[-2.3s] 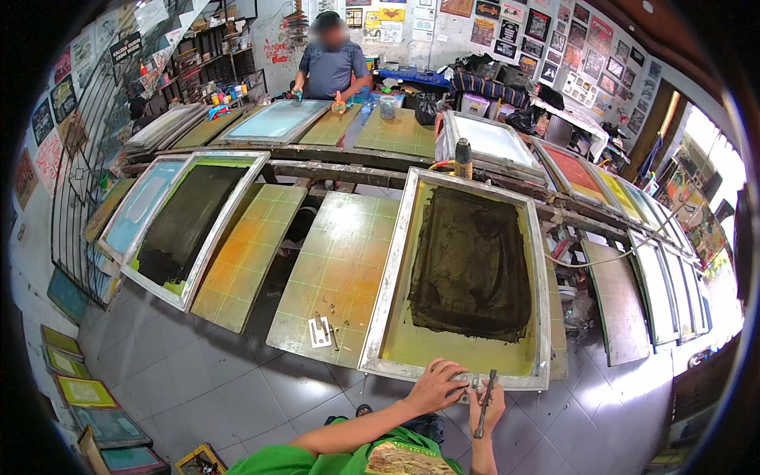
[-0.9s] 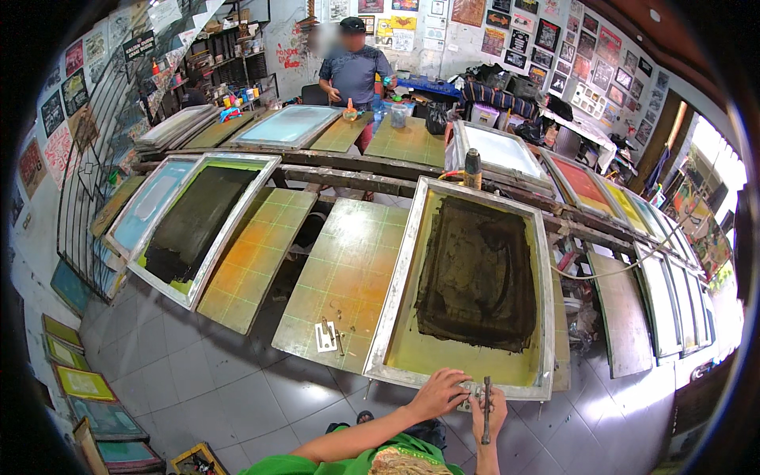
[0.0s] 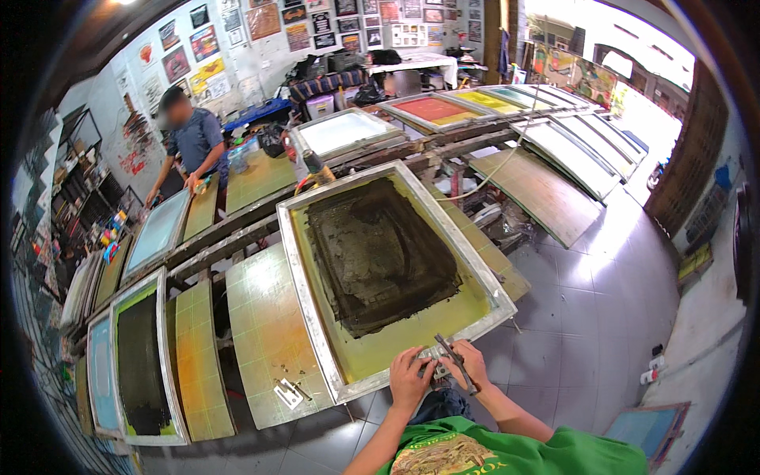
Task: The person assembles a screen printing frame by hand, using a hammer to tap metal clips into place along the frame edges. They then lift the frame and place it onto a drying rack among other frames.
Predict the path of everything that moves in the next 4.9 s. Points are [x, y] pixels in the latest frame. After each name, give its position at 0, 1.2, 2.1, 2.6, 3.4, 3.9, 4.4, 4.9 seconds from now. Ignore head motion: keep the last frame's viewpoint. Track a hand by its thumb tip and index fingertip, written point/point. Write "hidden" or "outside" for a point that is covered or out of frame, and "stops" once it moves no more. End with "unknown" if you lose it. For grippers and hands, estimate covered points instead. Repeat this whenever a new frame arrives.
Y-shaped metal socket wrench: [457, 363] [449, 362] [463, 358] [465, 358] [433, 381] [493, 370] [468, 389] [465, 382]
slotted metal bracket: [435, 362] [435, 353] [443, 357] [445, 355] [417, 375] [439, 360] stops
left hand: [434, 365]/[429, 355] [433, 364]/[428, 358] [438, 364]/[435, 358] [441, 364]/[437, 354] [402, 374]/[411, 370] [286, 379]/[287, 383] [284, 371]/[283, 374] [319, 372]/[317, 368]
right hand: [445, 361]/[452, 357] [442, 359]/[450, 356] [449, 352]/[457, 350] [451, 351]/[454, 346] [415, 381]/[426, 376] [464, 365]/[483, 375] [461, 375]/[460, 391] [448, 368]/[447, 377]

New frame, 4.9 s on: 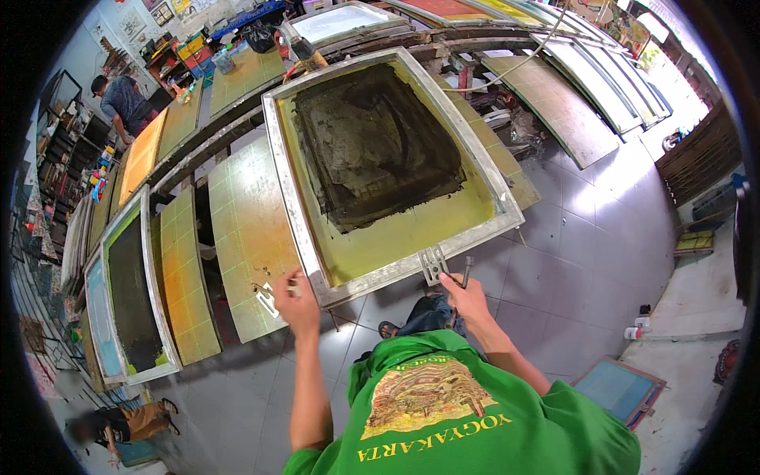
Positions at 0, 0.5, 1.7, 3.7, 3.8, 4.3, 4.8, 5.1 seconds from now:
Y-shaped metal socket wrench: [461, 293] [446, 302] [445, 262] [419, 279] [423, 276] [419, 267] [415, 271] [442, 265]
slotted metal bracket: [433, 265] [405, 276] [261, 296] stops
left hand: [301, 275]/[299, 270] [394, 287]/[394, 282] [311, 277]/[299, 269] [282, 299]/[275, 298] [277, 292]/[270, 291] [360, 273]/[342, 263] [367, 270]/[346, 257] [355, 271]/[342, 259]
right hand: [444, 274]/[441, 285] [420, 286]/[422, 297] [437, 262]/[448, 261] [403, 282]/[408, 276] [407, 280]/[412, 274] [414, 273]/[423, 259] [406, 277]/[419, 263] [428, 265]/[436, 260]

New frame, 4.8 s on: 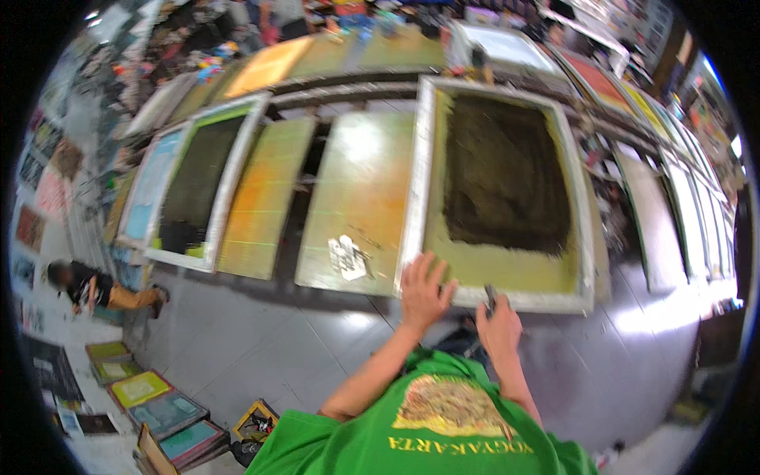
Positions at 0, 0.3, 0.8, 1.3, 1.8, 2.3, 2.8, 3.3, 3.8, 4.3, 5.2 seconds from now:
Y-shaped metal socket wrench: [489, 305] [515, 312] [513, 309] [592, 321] [475, 331] [463, 338] [490, 339] [523, 328] [560, 357] [555, 359] [562, 357]
small flat spanner: hidden hidden hidden hidden hidden hidden hidden hidden [591, 256] [582, 250] [583, 321]
left hand: [454, 283]/[442, 263] [444, 279]/[439, 262] [441, 279]/[435, 263] [444, 280]/[439, 265] [443, 308]/[453, 311] [363, 273]/[356, 268] [370, 263]/[365, 259] [525, 342]/[522, 304] [554, 336]/[555, 337] [563, 343]/[560, 353] [565, 341]/[566, 355]
right hand: [481, 306]/[496, 301] [505, 306]/[511, 304] [511, 307]/[520, 306] [595, 305]/[599, 309] [463, 315]/[467, 312] [457, 328]/[463, 317] [490, 329]/[490, 321] [518, 342]/[521, 328] [578, 362]/[574, 351] [584, 261]/[587, 258] [589, 328]/[589, 320]

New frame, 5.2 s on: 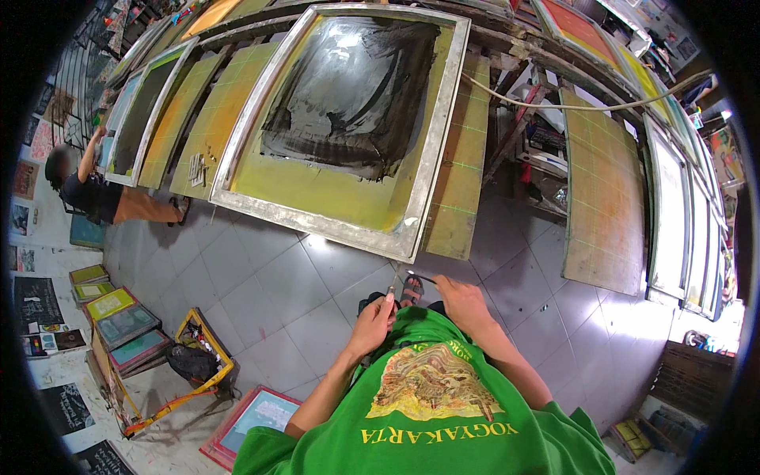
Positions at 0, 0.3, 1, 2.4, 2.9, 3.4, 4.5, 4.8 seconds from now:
Y-shaped metal socket wrench: [384, 313] [385, 312] [387, 311] [391, 305] [387, 307] [387, 310] [395, 302] [391, 303]
small flat spanner: [426, 279] [419, 272] [414, 269] [407, 264] [416, 269] [465, 224] [445, 235] [445, 235]
left hand: [390, 295]/[394, 313] [390, 291]/[395, 312] [391, 288]/[391, 312] [397, 287]/[395, 313] [396, 285]/[396, 310] [396, 286]/[393, 307] [405, 281]/[411, 293] [413, 289]/[403, 298]
right hand: [437, 292]/[440, 282] [425, 281]/[427, 273] [413, 271]/[416, 269] [403, 271]/[400, 269] [418, 278]/[432, 278] [460, 232]/[464, 231] [399, 301]/[389, 302] [396, 304]/[394, 306]

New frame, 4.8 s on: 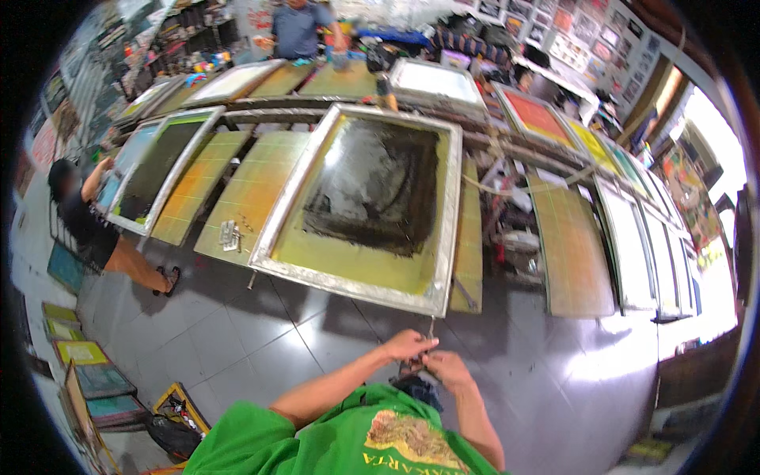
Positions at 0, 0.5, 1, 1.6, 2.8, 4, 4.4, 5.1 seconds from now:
Y-shaped metal socket wrench: [418, 359] [417, 362] [425, 352] [280, 310] [332, 381] [250, 325] [254, 320] [262, 317]
small flat spanner: [464, 293] [464, 293] [464, 293] [464, 293] [464, 293] [474, 279] [287, 296] [289, 292]
left hand: [438, 342]/[427, 354] [432, 339]/[432, 346] [444, 326]/[439, 336] [281, 298]/[285, 300] [324, 357]/[334, 368] [249, 307]/[257, 324] [256, 303]/[261, 321] [259, 296]/[265, 317]
right hand: [422, 359]/[419, 363] [420, 355]/[415, 360] [414, 359]/[422, 367] [413, 375]/[409, 378] [346, 385]/[342, 376] [466, 270]/[473, 269] [295, 302]/[294, 294] [292, 298]/[293, 299]

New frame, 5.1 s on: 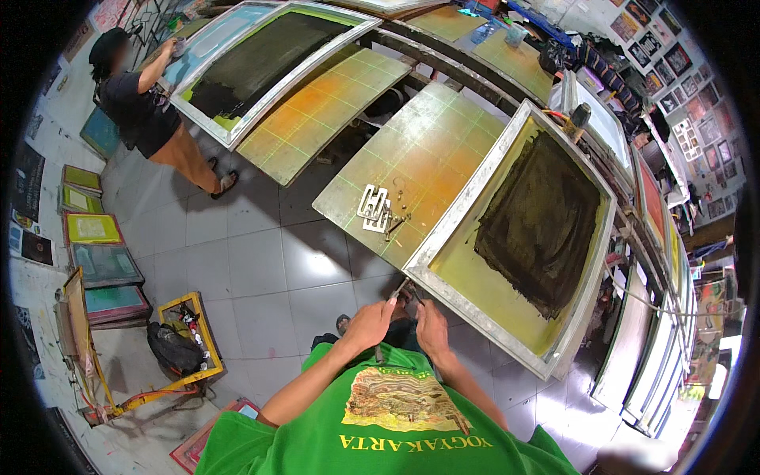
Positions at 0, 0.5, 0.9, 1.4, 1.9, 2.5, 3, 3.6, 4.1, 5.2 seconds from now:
small flat spanner: [417, 297] [411, 294] [415, 294] [418, 284] [404, 282] [415, 273] [407, 280] hidden hidden hidden
left hand: [393, 300]/[382, 317] [391, 303]/[383, 321] [389, 302]/[386, 318] [391, 299]/[386, 318] [394, 299]/[388, 315] [397, 300]/[391, 315] [400, 306]/[389, 314] [401, 316]/[402, 317] [395, 303]/[395, 317] [398, 304]/[389, 311]
right hand: [419, 306]/[418, 305] [410, 298]/[409, 291] [420, 301]/[421, 296] [421, 293]/[428, 295] [408, 277]/[411, 274] [432, 248]/[415, 256] [401, 243]/[403, 266] [344, 271]/[359, 259] [580, 330]/[583, 327] [383, 321]/[378, 321]

